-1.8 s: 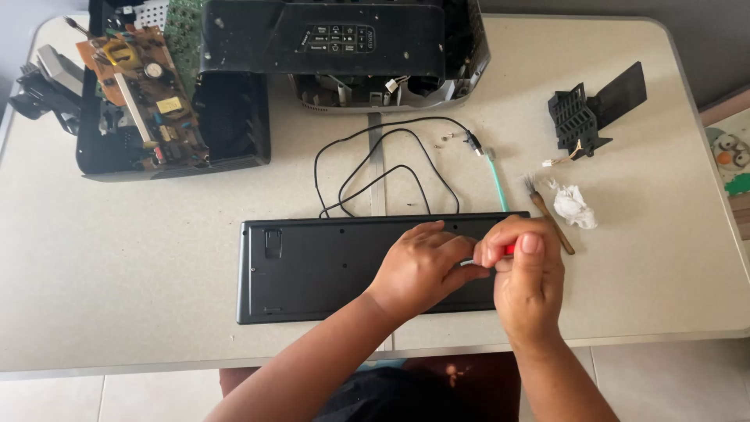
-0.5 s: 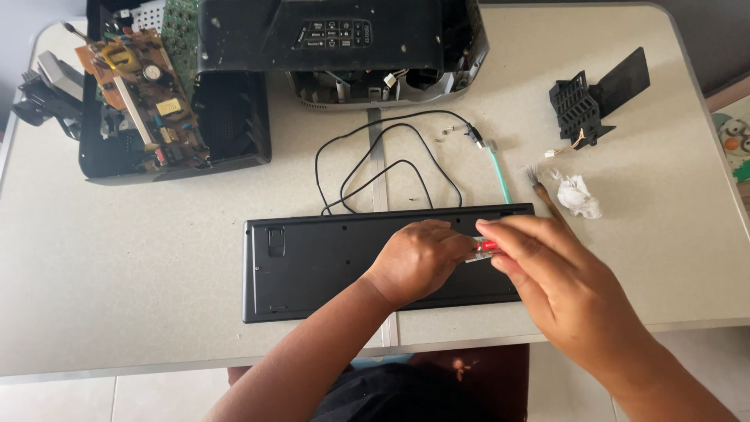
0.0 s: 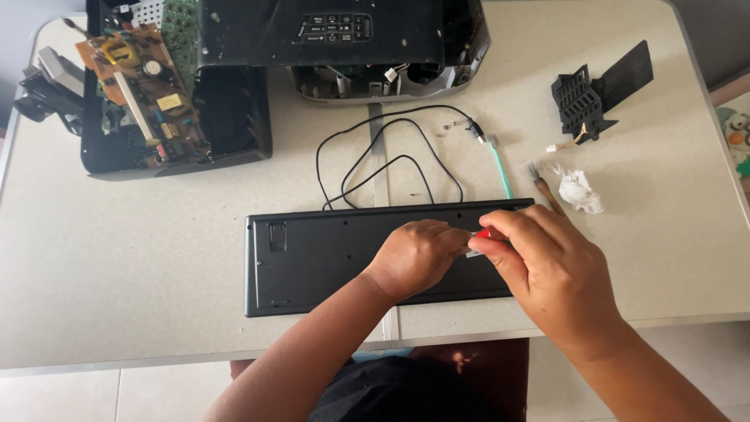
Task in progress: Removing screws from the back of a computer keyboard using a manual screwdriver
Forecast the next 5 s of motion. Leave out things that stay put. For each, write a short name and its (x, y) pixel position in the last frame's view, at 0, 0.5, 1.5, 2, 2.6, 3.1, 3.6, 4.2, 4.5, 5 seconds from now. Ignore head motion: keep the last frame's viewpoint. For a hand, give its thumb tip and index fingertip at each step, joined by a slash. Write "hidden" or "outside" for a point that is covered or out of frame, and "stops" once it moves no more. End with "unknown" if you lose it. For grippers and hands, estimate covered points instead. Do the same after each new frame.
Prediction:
red-handled screwdriver: (480, 236) (494, 247) (509, 260) (506, 259) (589, 244) (577, 205) (567, 193) (529, 202) (517, 199) (547, 198)
left hand: (465, 246)/(468, 241) (462, 247)/(475, 250) (456, 257)/(479, 253) (458, 255)/(474, 256) (433, 273)/(435, 243) (439, 274)/(447, 255) stops
right hand: (477, 238)/(491, 222) (502, 253)/(486, 233) (495, 267)/(504, 246) (502, 267)/(498, 245) (616, 246)/(633, 232) (603, 205)/(622, 193) (595, 192)/(609, 176) (540, 210)/(547, 190) (527, 209)/(528, 189) (566, 203)/(579, 191)

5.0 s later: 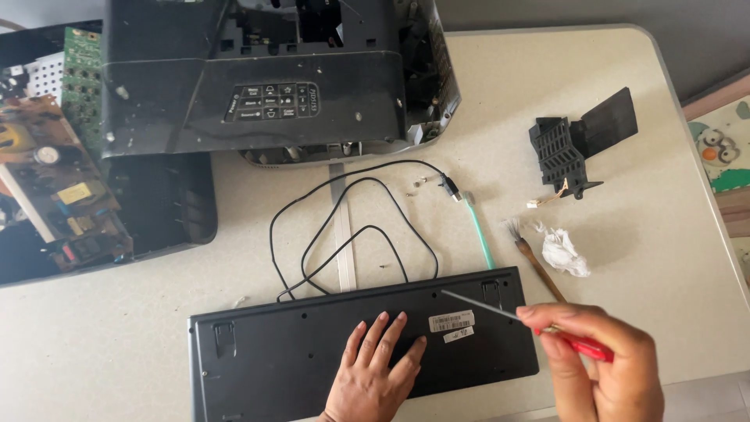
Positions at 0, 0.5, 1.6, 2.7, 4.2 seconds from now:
red-handled screwdriver: (533, 325) (543, 315) (495, 309) (477, 330) (489, 387)
right hand: (556, 335)/(570, 322) (557, 328)/(558, 311) (501, 323)/(497, 296) (482, 342)/(477, 312) (502, 394)/(514, 375)

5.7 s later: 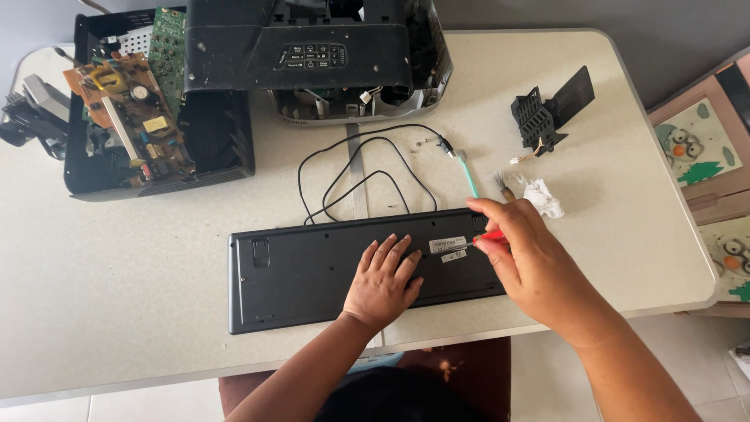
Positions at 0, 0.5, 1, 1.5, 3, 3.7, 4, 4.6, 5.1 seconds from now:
red-handled screwdriver: (473, 243) (477, 245) (474, 248) (481, 245) (459, 248) (467, 246) (466, 253) (466, 266) (494, 256)
left hand: (421, 280)/(418, 253) (421, 280)/(419, 253) (428, 273)/(425, 243) (484, 258)/(478, 248) (470, 263)/(467, 257) (462, 255)/(460, 247) (462, 262)/(458, 259) (449, 255)/(433, 256) (428, 282)/(425, 248)
right hand: (479, 243)/(470, 203) (469, 242)/(483, 233) (497, 247)/(484, 221) (490, 256)/(472, 213) (471, 254)/(459, 234) (478, 250)/(444, 228) (480, 210)/(434, 228) (449, 212)/(418, 230) (502, 228)/(494, 232)

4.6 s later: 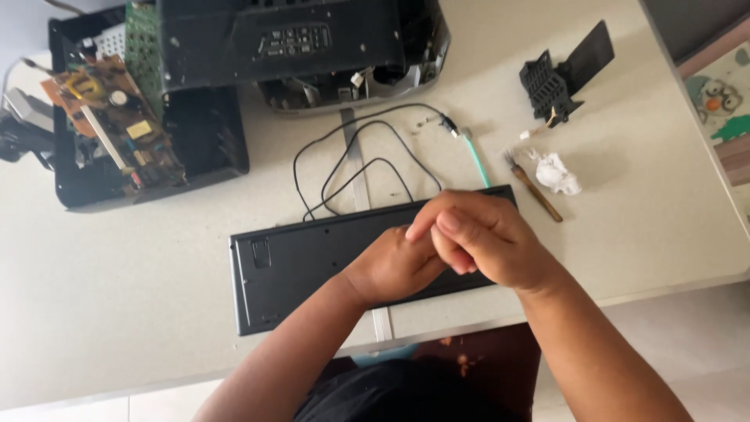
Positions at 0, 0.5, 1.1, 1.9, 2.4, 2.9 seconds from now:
red-handled screwdriver: (469, 268) (500, 257) (499, 179) (487, 213) (505, 328) (537, 342)
left hand: (453, 254)/(436, 255) (436, 277)/(431, 242) (432, 281)/(431, 250) (428, 274)/(427, 245) (404, 266)/(400, 236) (389, 271)/(395, 254)
right hand: (444, 217)/(413, 235) (507, 225)/(499, 230) (491, 186)/(488, 177) (480, 218)/(472, 211) (517, 337)/(492, 331) (554, 358)/(545, 349)

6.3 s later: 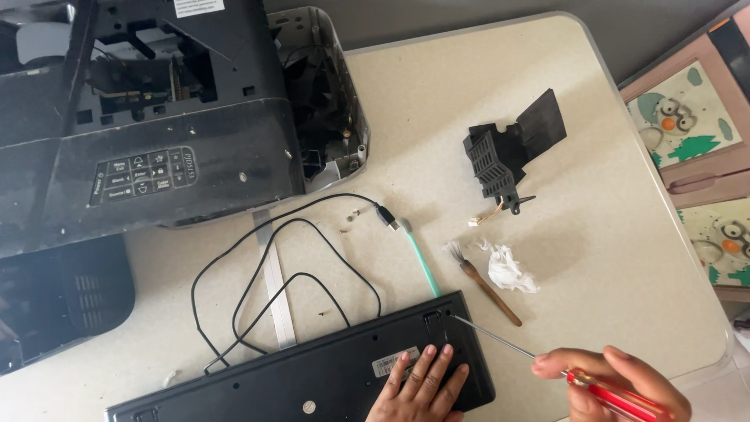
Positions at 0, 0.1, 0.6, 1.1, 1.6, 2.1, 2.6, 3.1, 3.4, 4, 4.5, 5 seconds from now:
red-handled screwdriver: (555, 367) (550, 367) (526, 366) (509, 329) (507, 389) (500, 401) (503, 395) (483, 396) (493, 394) (485, 389) (479, 395) (500, 410)
left hand: (468, 415)/(466, 363) (468, 415)/(467, 363) (468, 410)/(468, 363) (464, 403)/(466, 361) outside/(461, 385) (452, 419)/(457, 377) (451, 419)/(456, 379) stops
right hand: (615, 381)/(579, 360) (587, 395)/(595, 349) (528, 377)/(551, 340) (512, 341)/(518, 317) (511, 393)/(546, 369) (529, 412)/(510, 368) (514, 384)/(518, 357) (498, 389)/(502, 356) (521, 397)/(510, 345) (496, 376)/(495, 348) (489, 393)/(496, 378) (526, 409)/(523, 369)

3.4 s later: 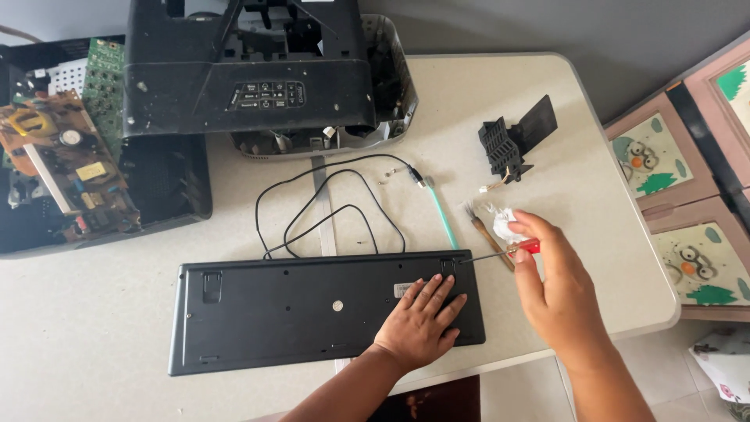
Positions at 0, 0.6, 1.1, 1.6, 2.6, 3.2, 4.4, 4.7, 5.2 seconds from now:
red-handled screwdriver: (504, 252) (498, 253) (494, 253) (510, 257) (554, 229) (520, 228) stops
right hand: (524, 251)/(518, 215) (506, 241)/(507, 224) (502, 249)/(507, 240) (528, 251)/(527, 226) (632, 223)/(572, 230) (576, 220)/(527, 227) (569, 221)/(517, 224) stops

